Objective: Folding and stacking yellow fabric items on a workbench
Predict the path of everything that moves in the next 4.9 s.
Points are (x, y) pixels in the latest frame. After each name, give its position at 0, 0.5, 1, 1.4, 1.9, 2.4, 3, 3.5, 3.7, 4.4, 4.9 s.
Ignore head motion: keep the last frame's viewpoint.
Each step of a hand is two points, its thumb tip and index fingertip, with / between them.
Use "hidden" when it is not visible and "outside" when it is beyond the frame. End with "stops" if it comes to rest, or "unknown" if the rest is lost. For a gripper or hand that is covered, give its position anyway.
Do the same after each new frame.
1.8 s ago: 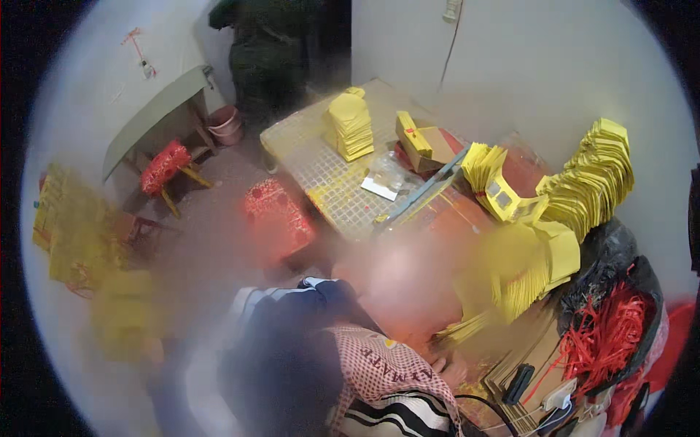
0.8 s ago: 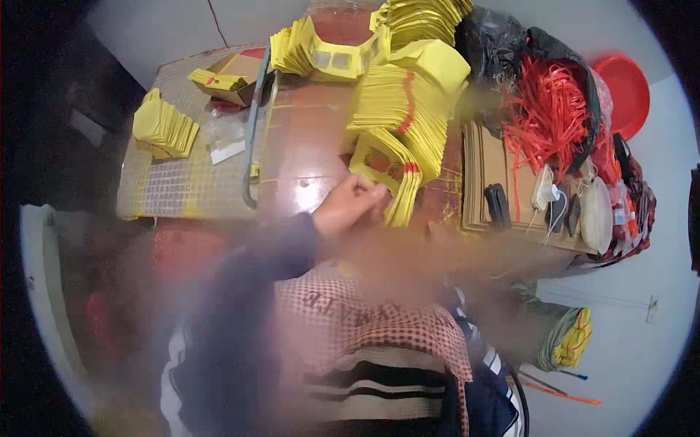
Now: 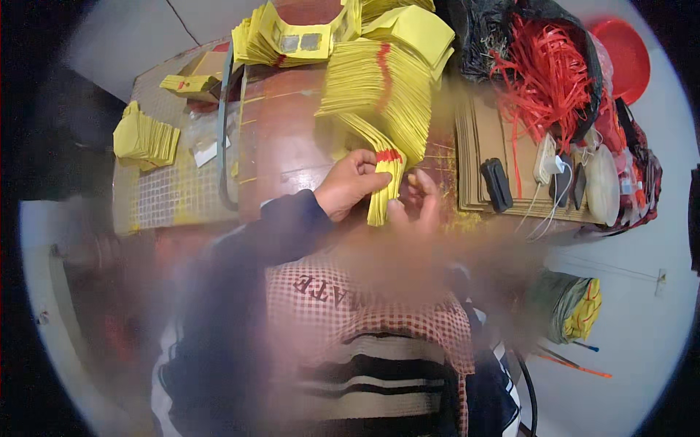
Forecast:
bundle of yellow foil-printed paper sheets: (383, 167) (386, 171) (379, 171) (374, 173) (373, 172) (380, 174) (376, 170) (350, 173) (354, 164) (356, 197) (355, 183)
left hand: (389, 177)/(386, 165) (379, 181)/(378, 167) (371, 186)/(373, 167) (371, 192)/(374, 170) (378, 193)/(379, 171) (376, 192)/(380, 175) (373, 195)/(378, 173) (361, 197)/(359, 182) (351, 215)/(354, 197) (317, 198)/(316, 178) (319, 207)/(321, 187)
right hand: (392, 202)/(418, 173) (409, 197)/(429, 174) (396, 190)/(425, 162) (378, 163)/(402, 133) (381, 161)/(385, 139) (405, 175)/(413, 151) (396, 184)/(404, 151) (369, 206)/(375, 169) (384, 206)/(405, 171) (381, 222)/(382, 197) (384, 219)/(400, 184)

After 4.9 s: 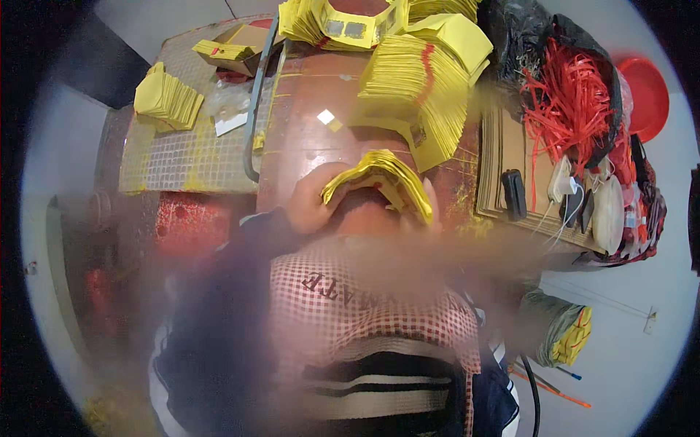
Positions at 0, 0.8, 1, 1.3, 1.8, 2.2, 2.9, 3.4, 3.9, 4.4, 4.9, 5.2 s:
bundle of yellow foil-printed paper sheets: (378, 175) (352, 166) (322, 120) outside (381, 31) (366, 33) (365, 25) stops
bundle of yellow foil-printed paper sheets: hidden hidden hidden hidden hidden hidden hidden (414, 110) (412, 117) (408, 121) (398, 127) (386, 158)
left hand: (345, 190)/(351, 170) (305, 172)/(303, 159) (277, 128)/(274, 110) (306, 12)/(313, 5) (345, 37)/(340, 32) (347, 41)/(339, 34) (403, 142)/(404, 125) (437, 112)/(433, 125) (428, 116)/(412, 111) (418, 122)/(405, 116) (400, 141)/(396, 130) (390, 165)/(390, 147)
right hand: (405, 212)/(426, 180) (398, 215)/(421, 184) (427, 214)/(446, 196) (428, 223)/(445, 207) (421, 228)/(437, 216) (422, 227)/(439, 215) (426, 222)/(440, 210) (421, 225)/(435, 209) (428, 218)/(440, 203) (414, 189)/(429, 167) (406, 166)/(413, 137) (422, 158)/(432, 126)

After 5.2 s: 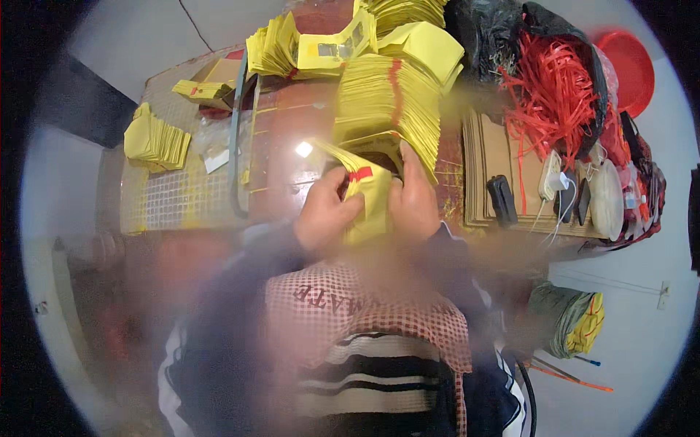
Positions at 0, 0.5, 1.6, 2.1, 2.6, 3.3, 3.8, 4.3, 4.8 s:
bundle of yellow foil-printed paper sheets: (363, 186) (370, 189) (367, 188) (354, 192) (350, 192) (353, 191) (350, 195) (345, 190) (361, 193)
left hand: (367, 192)/(366, 174) (375, 201)/(374, 186) (373, 205)/(373, 189) (354, 220)/(359, 191) (361, 225)/(367, 195) (364, 231)/(370, 203) (363, 217)/(371, 194) (342, 231)/(352, 207) (327, 200)/(328, 176)
right hand: (400, 181)/(406, 147) (383, 198)/(400, 170) (384, 210)/(398, 181) (378, 209)/(395, 177) (363, 181)/(376, 157) (373, 185)/(375, 171) (376, 201)/(384, 169) (410, 205)/(405, 191) (379, 225)/(387, 192)

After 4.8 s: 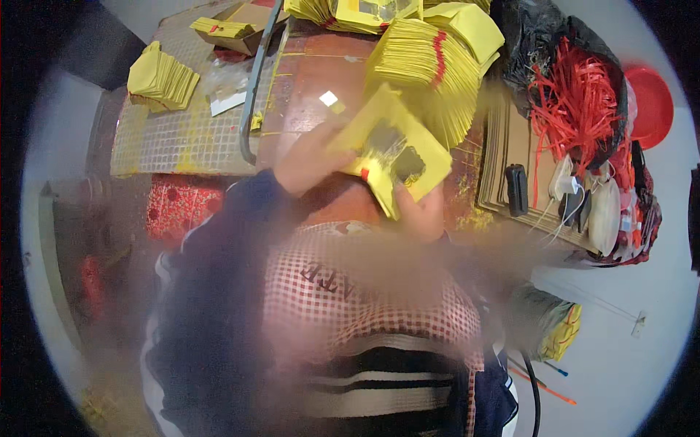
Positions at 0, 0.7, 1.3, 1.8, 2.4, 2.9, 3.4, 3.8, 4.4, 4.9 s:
bundle of yellow foil-printed paper sheets: (389, 152) (374, 162) (373, 147) (355, 144) (345, 146) (349, 147) (347, 143) (342, 144) (328, 140) (325, 142)
left hand: (356, 151)/(357, 129) (350, 152)/(356, 142) (335, 164)/(332, 146) (322, 159)/(320, 142) (371, 195)/(371, 163) (327, 164)/(329, 147) (315, 163)/(319, 156) (329, 164)/(333, 159) (278, 154)/(282, 139) (236, 133)/(249, 117)
right hand: (400, 188)/(413, 156) (408, 180)/(434, 150) (406, 182)/(429, 151) (393, 189)/(422, 159) (381, 185)/(398, 157) (380, 187)/(399, 160) (385, 187)/(408, 161) (338, 216)/(340, 200) (336, 213)/(345, 182) (353, 198)/(353, 173)

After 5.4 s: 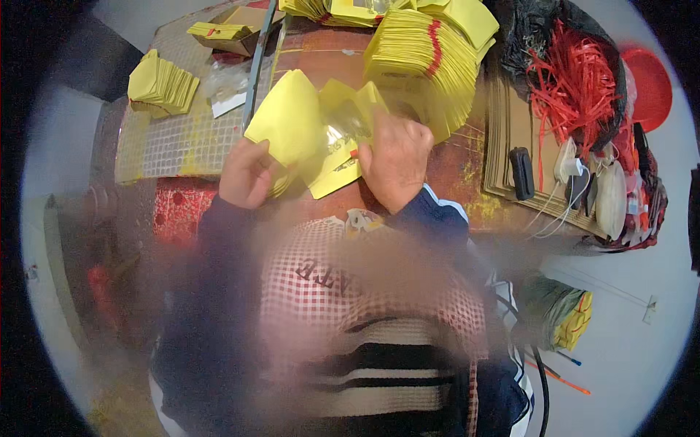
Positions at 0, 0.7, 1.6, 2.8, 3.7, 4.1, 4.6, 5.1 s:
bundle of yellow foil-printed paper sheets: (320, 133) (306, 141) (360, 149) (353, 155) (345, 139) (345, 125) (348, 129) (356, 139)
left hand: (263, 152)/(268, 136) (212, 138)/(221, 123) (277, 114)/(313, 115) (331, 199)/(326, 165) (313, 155)/(314, 142) (321, 157)/(317, 127) (316, 145)/(311, 127) (316, 145)/(312, 132)
right hand: (367, 144)/(377, 110) (378, 141)/(391, 100) (399, 169)/(421, 134) (385, 185)/(397, 153) (376, 176)/(408, 128) (376, 170)/(396, 132) (386, 162)/(401, 126) (394, 161)/(413, 130)

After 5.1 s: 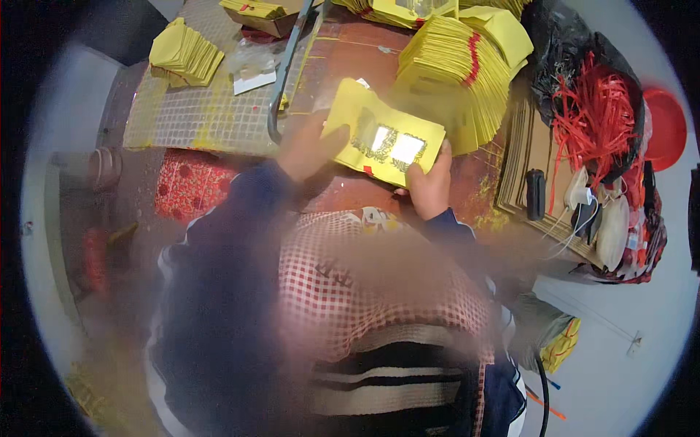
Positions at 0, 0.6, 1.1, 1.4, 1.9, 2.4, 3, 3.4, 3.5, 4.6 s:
bundle of yellow foil-printed paper sheets: (383, 138) (391, 140) (396, 142) (399, 142) (395, 142) (394, 139) (394, 140) (400, 144) (394, 144) (378, 138)
left hand: (342, 137)/(339, 123) (355, 163)/(361, 134) (346, 160)/(350, 135) (351, 164)/(356, 139) (361, 171)/(374, 146) (360, 166)/(369, 140) (364, 170)/(375, 144) (336, 166)/(344, 148) (339, 168)/(347, 148) (337, 165)/(339, 138)
right hand: (416, 165)/(439, 137) (373, 178)/(402, 135) (446, 172)/(469, 151) (448, 172)/(470, 152) (376, 176)/(403, 144) (425, 167)/(442, 147) (393, 169)/(415, 142) (474, 169)/(494, 151) (453, 166)/(479, 147) (395, 185)/(425, 145)

